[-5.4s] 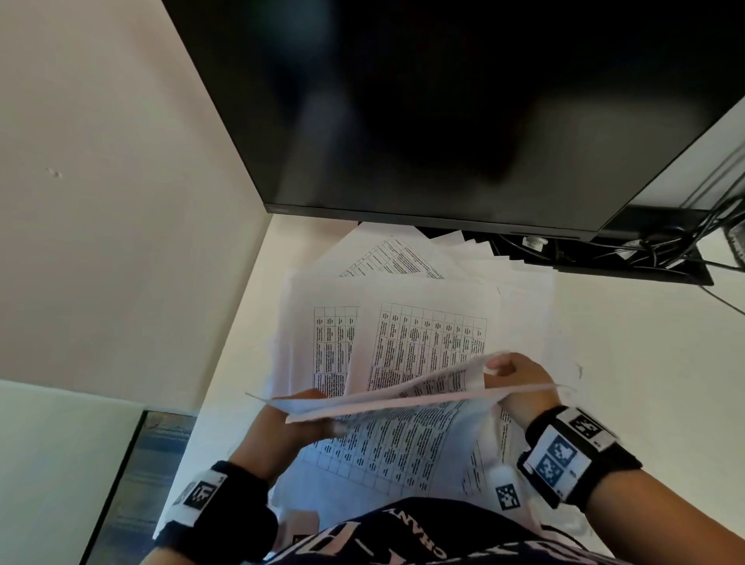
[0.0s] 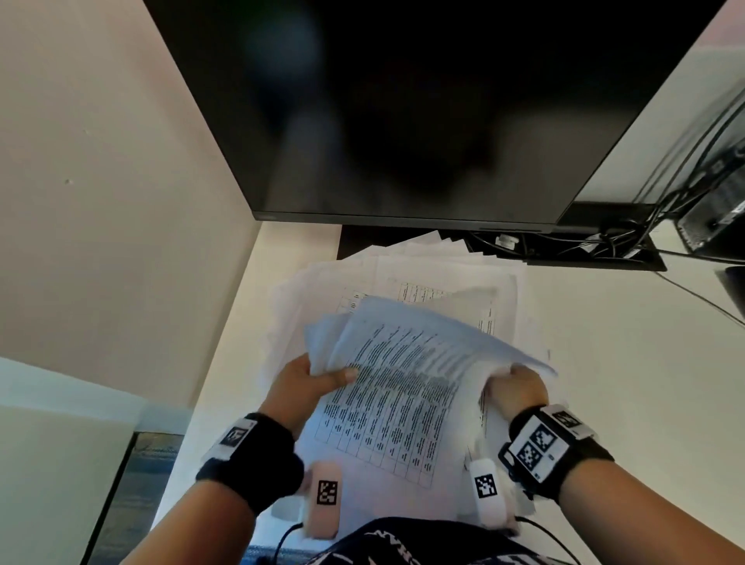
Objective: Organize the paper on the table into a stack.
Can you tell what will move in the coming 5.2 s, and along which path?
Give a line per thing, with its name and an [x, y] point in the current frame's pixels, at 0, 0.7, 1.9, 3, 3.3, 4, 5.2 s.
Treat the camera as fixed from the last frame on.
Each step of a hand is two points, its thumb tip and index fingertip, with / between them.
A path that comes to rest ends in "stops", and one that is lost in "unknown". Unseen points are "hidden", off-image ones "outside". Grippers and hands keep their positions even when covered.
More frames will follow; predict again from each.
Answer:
stack of printed sheets: [396, 390] [447, 368] [455, 285] [454, 270] [447, 275] [465, 275] hidden
left hand: [363, 376]/[354, 357] [408, 345]/[379, 326] [448, 273]/[424, 235] [384, 280]/[392, 271] [382, 277]/[373, 256] [402, 283]/[405, 263] unknown
right hand: [491, 380]/[495, 378] [548, 392]/[538, 367] [555, 281]/[566, 238] [591, 199]/[598, 152] [567, 236]/[581, 207] [557, 284]/[569, 271] unknown

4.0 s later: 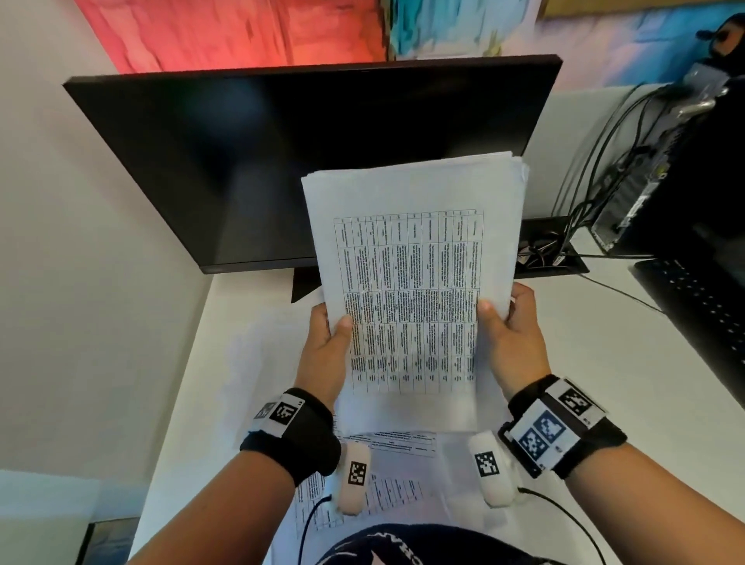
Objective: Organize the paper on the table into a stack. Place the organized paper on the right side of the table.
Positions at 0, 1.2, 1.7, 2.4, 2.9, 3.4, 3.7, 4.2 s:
stack of printed sheets: [412, 301] hidden hidden [589, 345] stops
stack of printed sheets: [384, 443] [384, 443] [384, 443] [374, 396] [355, 416] [380, 374] [351, 420] [330, 421]

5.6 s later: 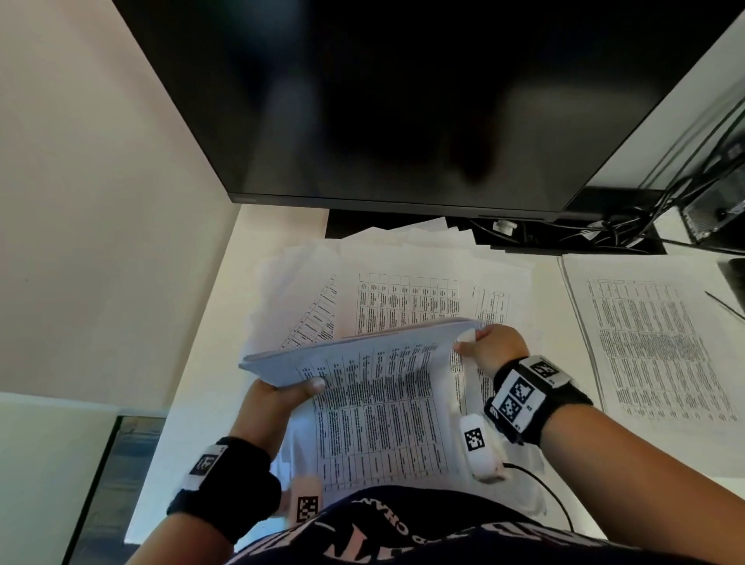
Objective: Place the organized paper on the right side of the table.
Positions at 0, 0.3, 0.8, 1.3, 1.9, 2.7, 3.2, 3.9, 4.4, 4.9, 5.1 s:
stack of printed sheets: [372, 396] [368, 389] [360, 388] [353, 388] [391, 391] [397, 367] [354, 383] [390, 362] [399, 324] [440, 271] [446, 256]
left hand: [326, 388]/[321, 356] [313, 372]/[308, 348] unknown
right hand: [453, 341]/[470, 348] [450, 323]/[444, 316] [485, 299]/[482, 276] [505, 284]/[518, 286] [535, 292]/[546, 288] [469, 267]/[458, 256] [430, 329]/[421, 316] [451, 342]/[462, 341] [474, 325]/[463, 304] [509, 276]/[527, 235] [527, 266]/[544, 216]

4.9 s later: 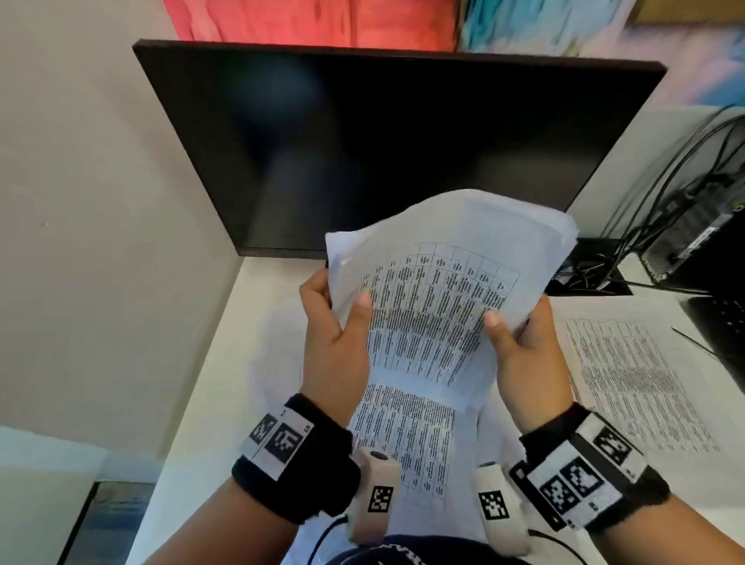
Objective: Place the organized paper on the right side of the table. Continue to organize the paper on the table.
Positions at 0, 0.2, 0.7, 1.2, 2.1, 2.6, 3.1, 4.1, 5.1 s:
stack of printed sheets: [428, 312] [434, 300] [427, 299] [459, 318] hidden hidden [638, 381] stops
stack of printed sheets: [402, 437] [402, 437] [402, 437] [402, 437] [402, 437] [402, 437] [402, 437] [372, 403] [387, 354]
left hand: [363, 292]/[345, 270] [356, 284]/[348, 266] [360, 299]/[344, 276] [390, 317]/[389, 296] unknown
right hand: [486, 313]/[499, 277] [500, 303]/[510, 262] [476, 317]/[482, 288] [512, 329]/[509, 299] unknown

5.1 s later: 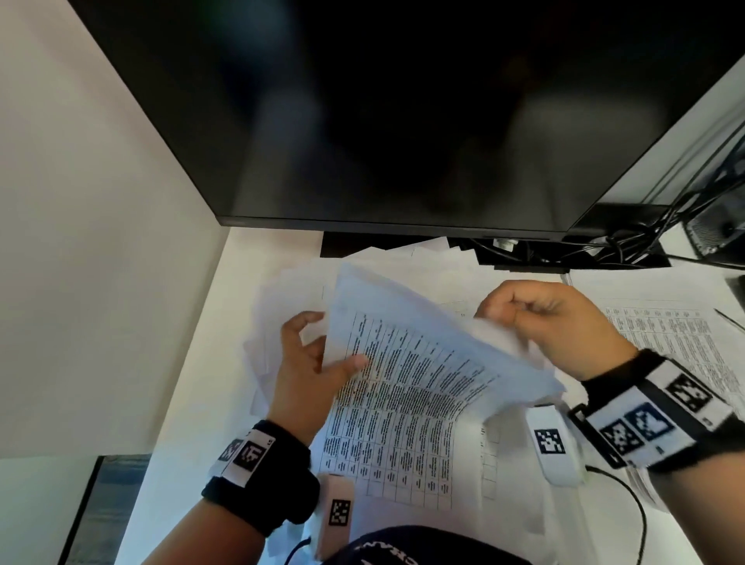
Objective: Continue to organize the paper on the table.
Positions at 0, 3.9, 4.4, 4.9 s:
stack of printed sheets: [402, 402] [404, 459] [418, 406] [451, 429]
left hand: [367, 360]/[330, 324] [341, 427]/[333, 421] [375, 352]/[363, 342] [423, 385]/[402, 391]
right hand: [482, 300]/[476, 318] [509, 381]/[527, 401] [523, 370]/[524, 381] [551, 384]/[552, 385]

